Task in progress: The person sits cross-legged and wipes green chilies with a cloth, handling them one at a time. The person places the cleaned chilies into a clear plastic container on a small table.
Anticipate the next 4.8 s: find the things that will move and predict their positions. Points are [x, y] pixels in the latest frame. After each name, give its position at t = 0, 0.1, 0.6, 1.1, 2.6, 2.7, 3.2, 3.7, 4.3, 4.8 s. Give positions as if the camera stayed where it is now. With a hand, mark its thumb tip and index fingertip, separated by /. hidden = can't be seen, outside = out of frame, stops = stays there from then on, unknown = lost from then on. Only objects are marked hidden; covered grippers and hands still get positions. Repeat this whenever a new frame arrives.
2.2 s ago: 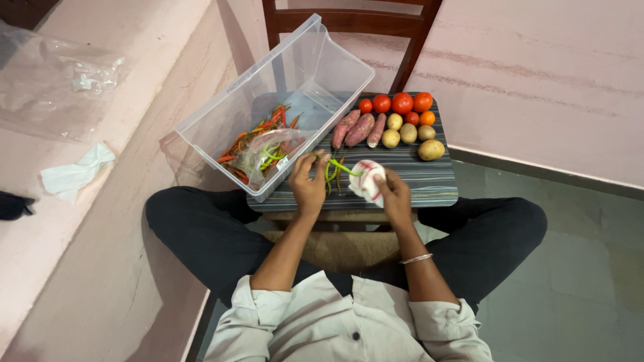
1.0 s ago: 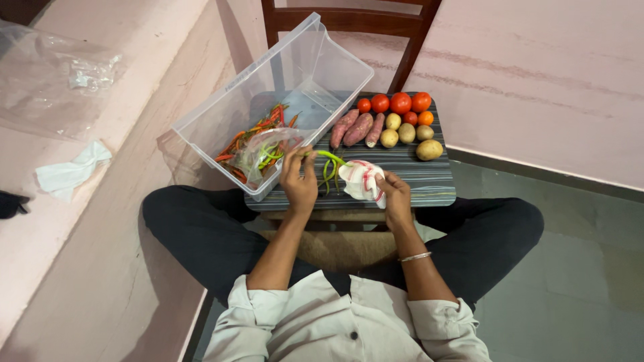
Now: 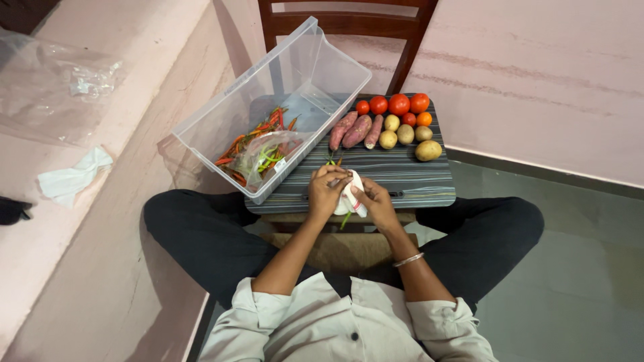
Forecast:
white cloth with red stripes: [350, 195] [349, 198] [346, 198] [343, 202] [377, 175] [371, 174] [370, 194] [371, 185] [371, 178] [365, 203]
long curved green chili: [348, 213] [353, 215] [340, 177] [333, 172] [349, 172] [344, 171] [346, 189] [345, 189] [343, 188] [347, 194]
left hand: [348, 181]/[346, 176] [350, 180]/[347, 177] [336, 166]/[331, 170] [320, 157]/[316, 163] [357, 174]/[355, 162] [357, 170]/[352, 157] [365, 194]/[358, 179] [358, 194]/[353, 180] [348, 185]/[353, 176] [370, 202]/[366, 175]
right hand: [353, 189]/[348, 180] [352, 190]/[348, 184] [348, 191]/[344, 181] [345, 198]/[344, 189] [374, 181]/[373, 167] [372, 185]/[369, 171] [379, 197]/[370, 185] [383, 183]/[382, 171] [396, 167]/[390, 166] [370, 196]/[370, 180]

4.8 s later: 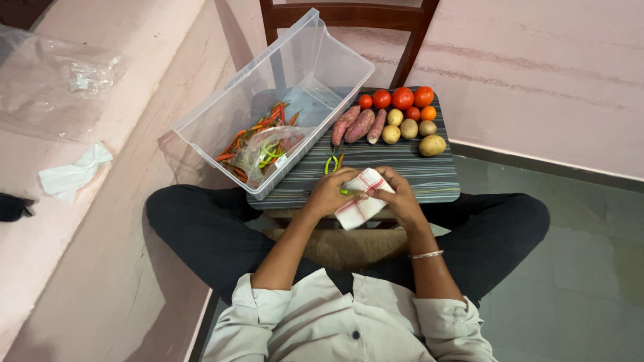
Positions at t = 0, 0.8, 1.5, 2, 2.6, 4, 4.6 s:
white cloth with red stripes: [363, 199] [365, 186] [366, 184] [359, 193] [366, 177] [344, 197] [343, 201]
long curved green chili: [345, 191] [341, 189] [343, 188] [340, 185] hidden [333, 175] [327, 178]
left hand: [368, 198]/[365, 171] [349, 189]/[356, 176] [354, 188]/[349, 171] [360, 187]/[353, 180] [351, 172]/[353, 167] [344, 171]/[344, 169] [346, 168]/[344, 167]
right hand: [369, 193]/[369, 177] [377, 177]/[373, 175] [370, 186]/[367, 169] [364, 189]/[360, 176] [372, 175]/[370, 163] [349, 191]/[343, 185] [344, 192]/[339, 190]

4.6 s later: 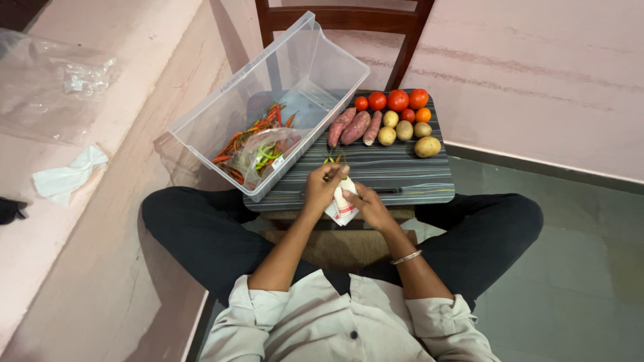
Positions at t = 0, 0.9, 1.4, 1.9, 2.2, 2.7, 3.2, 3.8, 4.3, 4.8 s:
white cloth with red stripes: [343, 202] [363, 185] [363, 185] [347, 197] [366, 185] [359, 193] [360, 189] [363, 180] [352, 199] [345, 200]
long curved green chili: [328, 179] [323, 187] [334, 191] [344, 193] [350, 195] [344, 195] [347, 198] [363, 200] [340, 181] [331, 173]
left hand: [347, 169]/[345, 168] [320, 155]/[323, 151] [354, 180]/[349, 176] [340, 168]/[334, 166] [351, 174]/[347, 171] [348, 173]/[343, 170] [347, 175]/[348, 163] [353, 182]/[355, 169] [354, 177]/[351, 178] [342, 169]/[338, 170]
right hand: [344, 193]/[340, 191] [373, 181]/[367, 176] [372, 180]/[354, 171] [350, 210]/[341, 194] [362, 195]/[357, 183] [353, 201]/[346, 189] [354, 202]/[350, 186] [383, 173]/[359, 173] [354, 189]/[350, 184] [346, 192]/[345, 188]

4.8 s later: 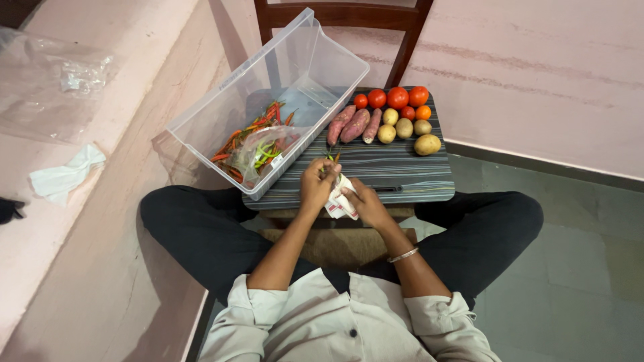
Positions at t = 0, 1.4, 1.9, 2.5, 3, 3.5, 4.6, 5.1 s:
white cloth with red stripes: [341, 198] [405, 165] [415, 149] [411, 145] [402, 148] [385, 164] [383, 169] [380, 170]
long curved green chili: [326, 171] [333, 168] [338, 154] [339, 144] [351, 165] stops
left hand: [338, 167]/[334, 168] [335, 158]/[331, 155] [340, 150]/[335, 148] [347, 149]/[334, 146] [337, 147]/[329, 151] [284, 131]/[279, 142] [286, 143]/[285, 143] [263, 129]/[258, 120]
right hand: [342, 190]/[341, 186] [424, 165]/[412, 155] [442, 152]/[422, 140] [442, 145]/[420, 134] [450, 147]/[413, 134] [399, 168]/[395, 156] [397, 171]/[392, 160] [393, 172]/[389, 161]

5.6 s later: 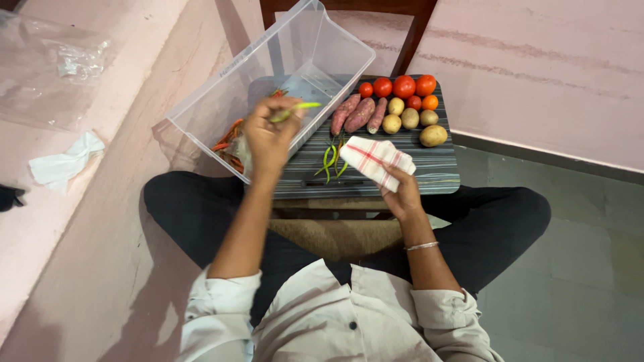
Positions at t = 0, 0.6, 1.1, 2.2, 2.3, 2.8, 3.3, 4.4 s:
white cloth with red stripes: [376, 162] [365, 160] [360, 158] [357, 164] [357, 164] [360, 164] [351, 165] [351, 167]
light green chili: [295, 109] [352, 151] [353, 158] [346, 153] [346, 153] [356, 158] [348, 157] [351, 152]
left hand: [299, 113]/[290, 106] [353, 160]/[351, 147] [350, 164]/[352, 153] [344, 158]/[342, 149] [344, 158]/[342, 149] [350, 164]/[351, 155] [345, 162]/[347, 153] [341, 164]/[347, 151]
right hand: [386, 164]/[384, 150] [363, 171]/[361, 159] [360, 170]/[359, 156] [359, 171]/[358, 158] [359, 172]/[358, 158] [361, 170]/[359, 157] [351, 179]/[349, 163] [349, 180]/[346, 168]

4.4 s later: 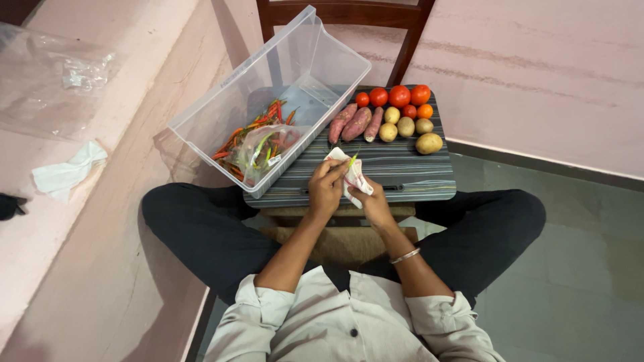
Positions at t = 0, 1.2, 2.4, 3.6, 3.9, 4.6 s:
white cloth with red stripes: [352, 176] [353, 168] [350, 172] [352, 170] [357, 169] [363, 165]
right hand: [350, 189]/[348, 176] [352, 186]/[350, 172] [350, 187]/[348, 177] [350, 185]/[348, 173] [355, 183]/[353, 172] [363, 179]/[361, 167]

